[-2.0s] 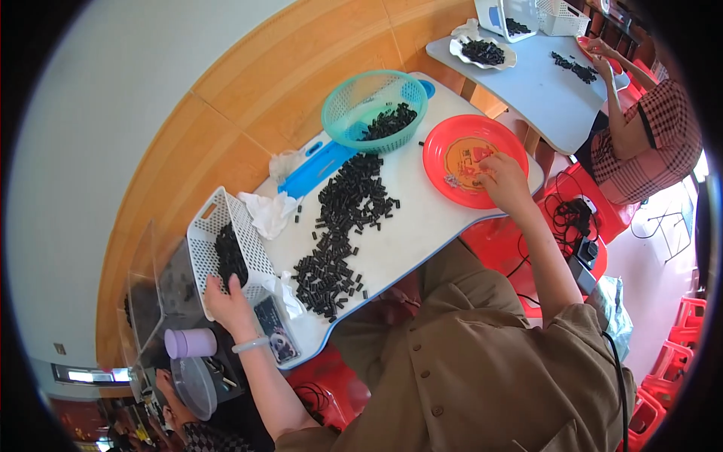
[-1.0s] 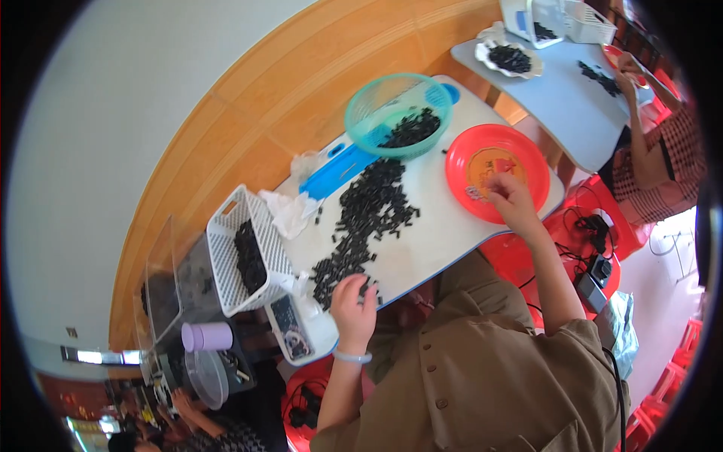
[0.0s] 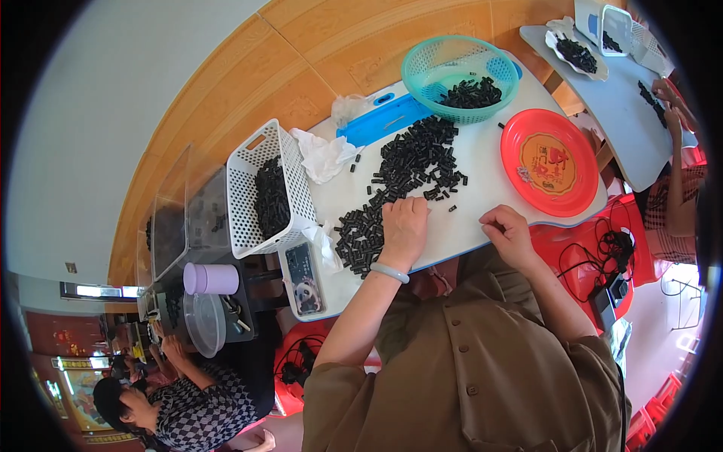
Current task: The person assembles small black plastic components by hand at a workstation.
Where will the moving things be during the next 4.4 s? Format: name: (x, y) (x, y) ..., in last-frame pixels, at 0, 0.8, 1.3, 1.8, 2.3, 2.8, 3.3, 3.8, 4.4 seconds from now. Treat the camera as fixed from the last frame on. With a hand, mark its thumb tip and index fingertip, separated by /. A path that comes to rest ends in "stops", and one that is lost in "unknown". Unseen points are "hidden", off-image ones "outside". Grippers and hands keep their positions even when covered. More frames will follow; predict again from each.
black plastic sleeve: hidden (437, 260) (441, 255) (444, 250) (448, 245) (463, 298) (440, 298) (423, 277) (423, 258)
small metal spring: hidden hidden hidden hidden hidden (465, 297) (451, 282) (440, 270) (431, 261)
left hand: (425, 214)/(422, 211) (436, 273)/(439, 257) (398, 240)/(401, 240) (413, 220)/(408, 218) (444, 252)/(441, 249) (458, 310)/(460, 301) (450, 307)/(452, 297) (423, 287)/(431, 279) (418, 264)/(430, 254)
right hand: (486, 230)/(485, 225) (487, 228)/(485, 224) (461, 233)/(459, 230) (462, 237)/(461, 233) (475, 233)/(476, 224) (470, 309)/(467, 298) (461, 312)/(453, 304) (447, 291)/(443, 269) (425, 264)/(430, 232)

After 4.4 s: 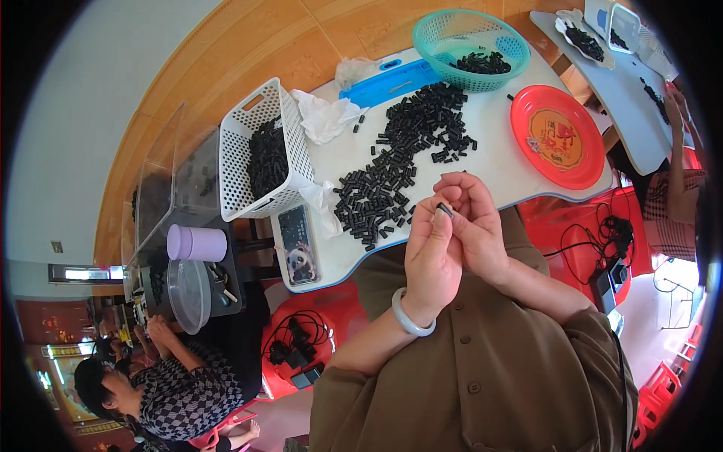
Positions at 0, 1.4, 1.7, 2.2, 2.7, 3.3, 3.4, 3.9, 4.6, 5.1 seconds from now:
black plastic sleeve: (443, 208) (476, 245) (481, 249) (478, 259) (467, 255) (461, 254) (459, 257) stops
black plastic pin: hidden (492, 228) (490, 237) (484, 248) (473, 245) (466, 249) hidden hidden hidden hidden
left hand: (438, 214)/(450, 204) (471, 257)/(473, 246) (478, 260)/(479, 248) (475, 269)/(475, 262) (465, 267)/(463, 254) (461, 267)/(458, 256) (460, 268)/(459, 256) (456, 263)/(453, 259) (453, 268)/(450, 262) (446, 265)/(446, 250)
right hand: (442, 218)/(448, 184) (503, 216)/(486, 218) (508, 227)/(486, 228) (500, 239)/(481, 240) (487, 241)/(472, 242) (466, 248)/(463, 242) (460, 250)/(460, 240) (455, 261)/(450, 243) (438, 264)/(446, 275) (442, 268)/(447, 263)

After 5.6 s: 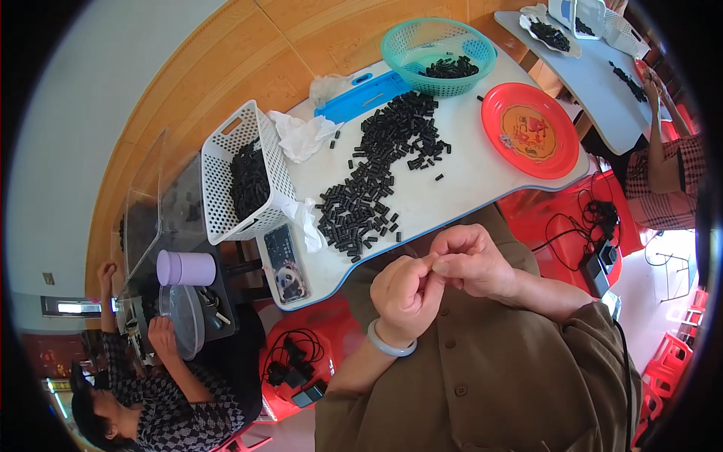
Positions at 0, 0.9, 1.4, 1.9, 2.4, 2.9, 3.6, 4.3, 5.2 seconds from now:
black plastic sleeve: (394, 241) (317, 213) hidden hidden hidden hidden hidden hidden hidden
black plastic sleeve: hidden hidden hidden hidden (414, 221) (414, 242) (424, 246) (438, 237) (467, 260)
black plastic pin: (439, 176) (439, 176) (438, 179) (443, 179) (476, 181) hidden hidden hidden hidden
left hand: (437, 263)/(434, 260) (323, 209)/(315, 207) (382, 206)/(377, 202) (394, 220)/(391, 214) (417, 228)/(415, 214) (420, 247)/(417, 238) (428, 250)/(425, 243) (443, 244)/(435, 228) (467, 269)/(452, 241)
right hand: (434, 264)/(440, 269) (450, 213)/(452, 215) (447, 186)/(444, 180) (447, 186)/(449, 182) (485, 178)/(477, 179) (527, 146)/(529, 143) (519, 154)/(524, 152) (520, 149)/(519, 155) (476, 252)/(477, 250)

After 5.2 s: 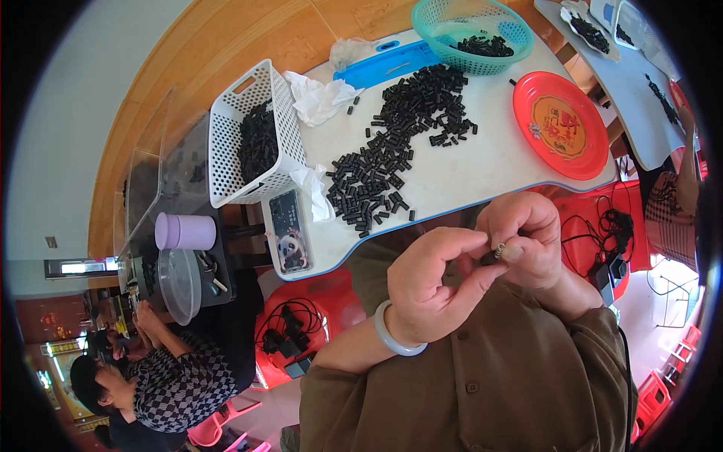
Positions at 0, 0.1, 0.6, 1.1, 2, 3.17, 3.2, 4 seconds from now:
black plastic sleeve: (489, 258) (486, 257) (475, 252) (487, 250) (473, 244) (454, 242) (457, 246) (470, 274)
black plastic pin: hidden hidden hidden hidden hidden (482, 213) (483, 219) (487, 259)
small metal spring: (499, 250) (501, 251) (500, 245) (500, 241) (477, 243) hidden hidden hidden
left hand: (486, 266)/(476, 234) (487, 265)/(480, 239) (448, 260)/(459, 244) (470, 261)/(473, 247) (456, 252)/(461, 238) (436, 247)/(445, 231) (439, 253)/(448, 236) (455, 284)/(458, 269)
right hand: (502, 251)/(502, 248) (500, 249)/(501, 246) (504, 245)/(502, 238) (500, 241)/(501, 233) (493, 248)/(481, 238) (488, 216)/(483, 196) (490, 222)/(485, 201) (500, 267)/(496, 257)

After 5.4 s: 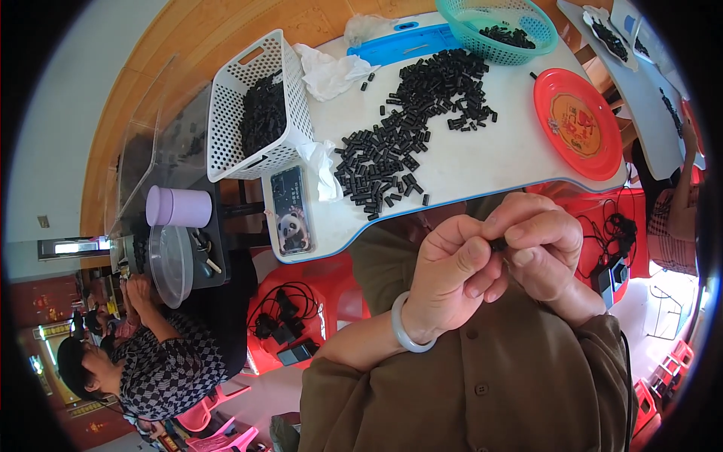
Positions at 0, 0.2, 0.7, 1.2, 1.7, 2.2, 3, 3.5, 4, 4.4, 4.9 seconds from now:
black plastic sleeve: (496, 244) (495, 244) (497, 247) (411, 194) (333, 153) (279, 128) hidden hidden hidden hidden hidden
black plastic sleeve: hidden hidden hidden hidden hidden hidden hidden hidden hidden (453, 136) (515, 187)
left hand: (469, 244)/(484, 242) (468, 246)/(485, 241) (493, 263)/(498, 247) (487, 258)/(488, 242) (487, 247)/(484, 237) (286, 132)/(282, 127) (434, 202)/(428, 193) (440, 192)/(435, 181) (451, 135)/(450, 123) (459, 142)/(452, 135) (501, 191)/(506, 184)
right hand: (519, 254)/(509, 242) (541, 247)/(514, 206) (502, 250)/(494, 240) (484, 255)/(484, 257) (483, 252)/(479, 251) (571, 134)/(571, 126) (569, 146)/(569, 144) (579, 144)/(581, 138) (518, 169)/(516, 163) (514, 164)/(512, 156) (532, 180)/(532, 169)

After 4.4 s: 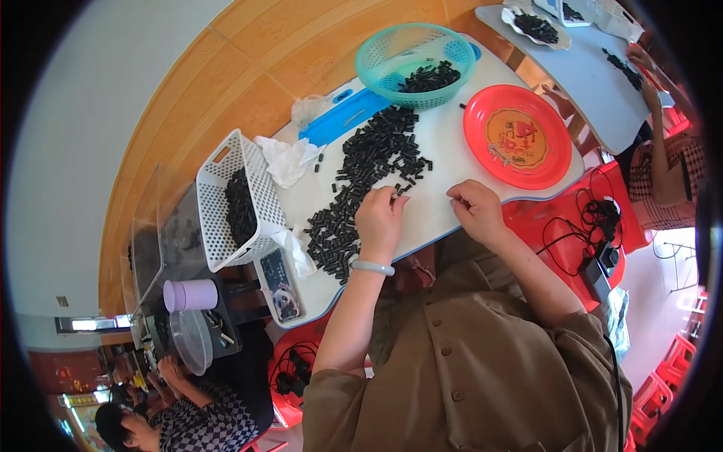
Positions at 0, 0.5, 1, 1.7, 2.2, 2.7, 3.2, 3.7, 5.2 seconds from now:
black plastic sleeve: (394, 197) (416, 250) (425, 309) (395, 298) (398, 296) (398, 273) (386, 274) (391, 313) (377, 257)
small metal spring: hidden hidden (435, 308) (409, 287) (407, 287) (403, 267) (383, 265) (384, 318) hidden
left hand: (401, 200)/(394, 195) (402, 258)/(410, 249) (429, 318)/(420, 304) (406, 305)/(390, 284) (412, 307)/(388, 288) (411, 285)/(391, 266) (400, 290)/(377, 266) (411, 322)/(379, 305) (374, 265)/(381, 244)
right hand: (457, 203)/(453, 197) (450, 228)/(446, 219) (448, 308)/(444, 300) (421, 284)/(415, 281) (413, 273)/(406, 267) (419, 261)/(415, 254) (394, 266)/(387, 261) (399, 320)/(389, 311) (517, 169)/(517, 163)

